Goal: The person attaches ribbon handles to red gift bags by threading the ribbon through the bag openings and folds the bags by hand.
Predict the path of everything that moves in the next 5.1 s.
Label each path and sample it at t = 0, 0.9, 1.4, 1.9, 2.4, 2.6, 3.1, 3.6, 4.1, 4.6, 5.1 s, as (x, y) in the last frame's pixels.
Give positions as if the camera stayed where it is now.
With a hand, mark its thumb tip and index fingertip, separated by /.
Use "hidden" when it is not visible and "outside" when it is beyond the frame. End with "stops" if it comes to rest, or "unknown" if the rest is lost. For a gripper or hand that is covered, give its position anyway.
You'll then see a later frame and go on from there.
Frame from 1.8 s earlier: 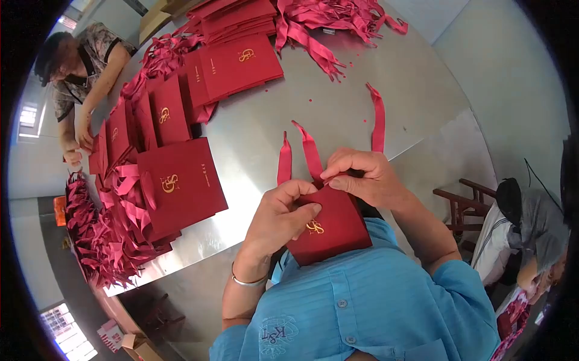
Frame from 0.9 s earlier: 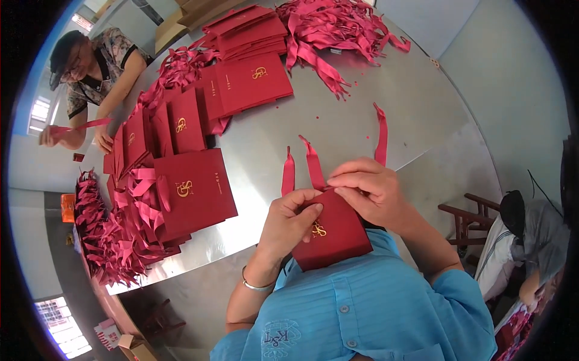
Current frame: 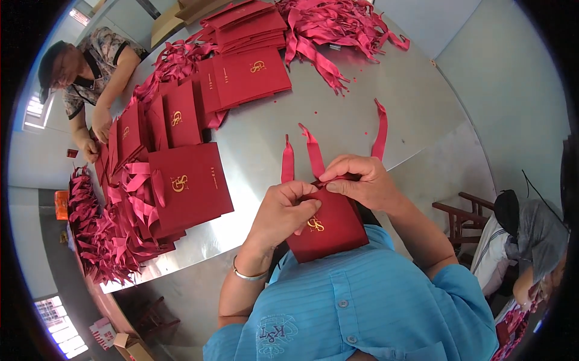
red gift bag with gold logo: (329, 226) (328, 222) (328, 224) (329, 224) (328, 223) (328, 223) (325, 230) (336, 216) (343, 206) (332, 217) (348, 236)
pink satin ribbon handle: (378, 147) (377, 154) (378, 149) (377, 148) (378, 146) (381, 150) (382, 158) (386, 152) (370, 138) (385, 139) (386, 155)
left hand: (319, 202)/(321, 197) (316, 197)/(321, 195) (316, 198)/(321, 193) (320, 203)/(326, 199) (317, 201)/(321, 194) (314, 198)/(316, 192) (314, 195)/(314, 188) (317, 186)/(316, 180) (310, 171)/(307, 159) (327, 179)/(327, 175) (338, 202)/(340, 196)
right hand: (330, 188)/(324, 179) (339, 194)/(340, 188) (335, 187)/(333, 181) (327, 187)/(325, 182) (325, 184)/(323, 179) (325, 181)/(321, 177) (316, 185)/(321, 180) (328, 179)/(333, 175) (324, 159)/(321, 153) (334, 164)/(334, 160) (349, 188)/(347, 185)

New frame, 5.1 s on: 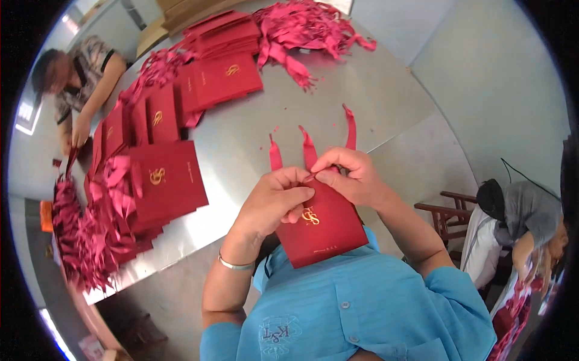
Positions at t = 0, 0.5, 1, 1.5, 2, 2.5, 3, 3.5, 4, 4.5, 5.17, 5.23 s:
red gift bag with gold logo: (321, 223) (320, 235) (316, 238) (310, 238) (278, 203) (276, 221) (283, 232) (295, 235) (299, 236) (302, 244) (301, 233) (302, 230)
pink satin ribbon handle: (351, 140) (350, 151) (346, 155) (341, 155) (341, 162) (344, 172) (330, 187) (334, 193) (336, 198) (336, 207) (338, 249) (340, 240)
left hand: (308, 189)/(310, 184) (306, 209)/(312, 203) (301, 218)/(306, 209) (299, 222)/(302, 213) (300, 226)/(294, 222) (295, 234)/(294, 235) (300, 258)/(294, 261) (306, 262)/(301, 264) (312, 272)/(308, 272) (314, 283)/(316, 277) (311, 255)/(313, 255) (313, 247)/(311, 244)
right hand: (319, 175)/(316, 171) (316, 192)/(314, 188) (307, 197)/(305, 191) (302, 197)/(302, 191) (338, 181)/(338, 178) (334, 231)/(330, 227) (354, 232)/(328, 231) (352, 250)/(342, 243) (364, 251)/(348, 251) (371, 255)/(350, 260) (347, 230)/(345, 232) (345, 222)/(344, 223)

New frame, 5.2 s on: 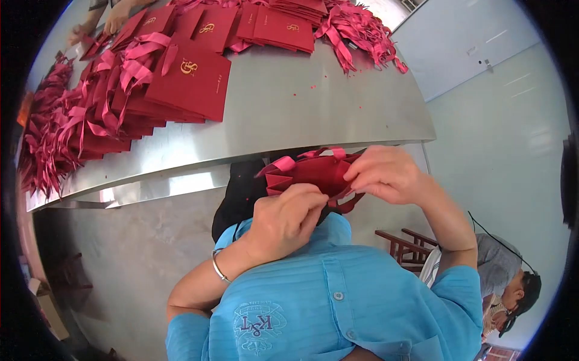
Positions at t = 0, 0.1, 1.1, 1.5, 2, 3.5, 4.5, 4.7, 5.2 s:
red gift bag with gold logo: (315, 177) (316, 175) (383, 148) (404, 153) (412, 153) (348, 175) (331, 190) (327, 188) (325, 188)
pink satin ribbon handle: (346, 204) (349, 197) (446, 127) (469, 120) (477, 119) (360, 95) (339, 116) (341, 120) (338, 125)
left hand: (315, 205)/(322, 201) (318, 197)/(322, 191) (394, 202)/(415, 190) (440, 212)/(443, 195) (447, 213)/(444, 204) (342, 153)/(350, 145) (334, 156)/(342, 157) (314, 152)/(322, 156) (282, 166)/(297, 151)
right hand: (360, 189)/(360, 187) (358, 181)/(360, 179) (450, 123)/(441, 114) (477, 114)/(469, 102) (485, 122)/(478, 112) (366, 92)/(366, 99) (347, 112)/(344, 119) (347, 115)/(344, 122) (345, 119)/(342, 127)

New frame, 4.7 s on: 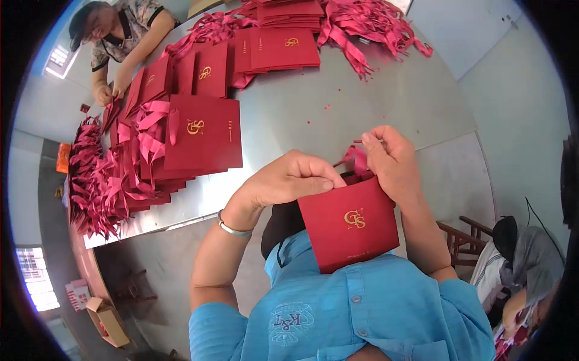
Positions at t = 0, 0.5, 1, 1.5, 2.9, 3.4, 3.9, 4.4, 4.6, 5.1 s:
pink satin ribbon handle: (360, 142) (360, 146) (354, 147) (352, 149) (350, 147) (350, 146) (353, 153) (353, 152) (348, 156) (344, 157)
left hand: (331, 189)/(341, 190) (301, 208)/(313, 191) (307, 206)/(312, 184) (308, 208)/(307, 188) (315, 222)/(314, 206) (323, 213)/(318, 208) (354, 206)/(356, 199) (353, 204)/(360, 192) (350, 203)/(357, 192) (354, 205)/(360, 196)
right hand: (366, 136)/(365, 143) (365, 139)/(364, 146) (359, 139)/(360, 148) (356, 143)/(357, 150) (353, 142)/(355, 147) (356, 141)/(357, 146) (355, 147)/(355, 153) (357, 147)/(356, 150) (356, 152)/(354, 154) (353, 152)/(352, 153)

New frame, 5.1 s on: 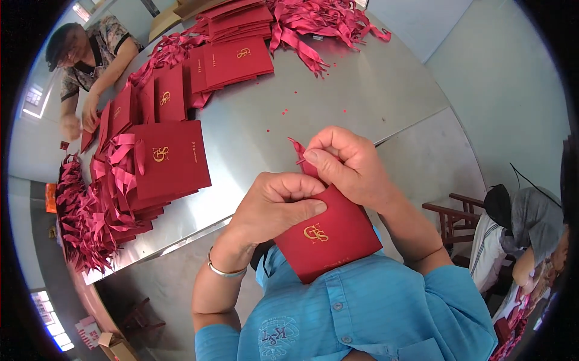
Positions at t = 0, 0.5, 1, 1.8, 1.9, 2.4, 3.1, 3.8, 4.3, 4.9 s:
red gift bag with gold logo: (327, 233) (325, 239) (308, 237) (232, 187) (235, 191) (237, 201) (241, 210) (244, 210) (239, 201) (252, 199)
pink satin ribbon handle: (302, 161) (289, 169) (291, 158) (291, 152) (296, 156) (305, 189) (303, 228) (309, 215) hidden hidden
left hand: (321, 208)/(327, 197) (318, 211)/(322, 200) (292, 215)/(292, 206) (269, 211)/(263, 200) (267, 215)/(260, 209) (271, 232)/(268, 223) (279, 238)/(296, 236) (274, 230)/(297, 228) (271, 223)/(290, 220) (282, 227)/(298, 230)
right hand: (311, 154)/(310, 155) (298, 161)/(298, 161) (297, 149)/(294, 150) (275, 167)/(274, 151) (279, 169)/(278, 155) (282, 190)/(286, 183) (282, 218)/(287, 222) (288, 209)/(296, 208) (291, 212)/(286, 209) (316, 212)/(299, 211)

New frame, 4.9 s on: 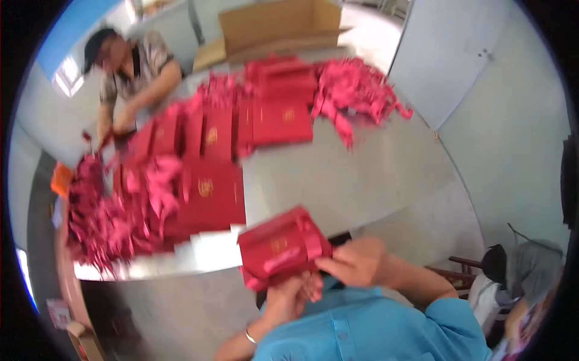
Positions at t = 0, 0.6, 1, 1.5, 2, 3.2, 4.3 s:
red gift bag with gold logo: (283, 247) (284, 257) (278, 257) (268, 257) (296, 284) (308, 298) (303, 292)
pink satin ribbon handle: hidden (334, 253) (327, 257) (327, 257) (330, 256) (314, 256) (296, 267)
left hand: (304, 274)/(317, 279) (309, 278)/(328, 272) (286, 303)/(289, 299) (285, 287)/(287, 278) (291, 282)/(292, 276) (305, 284)/(297, 281) (289, 275)/(293, 271)
right hand: (336, 265)/(324, 263) (337, 259)/(328, 257) (333, 263)/(320, 261) (324, 272)/(311, 273) (311, 268)/(309, 264) (300, 272)/(296, 267) (306, 269)/(303, 263)

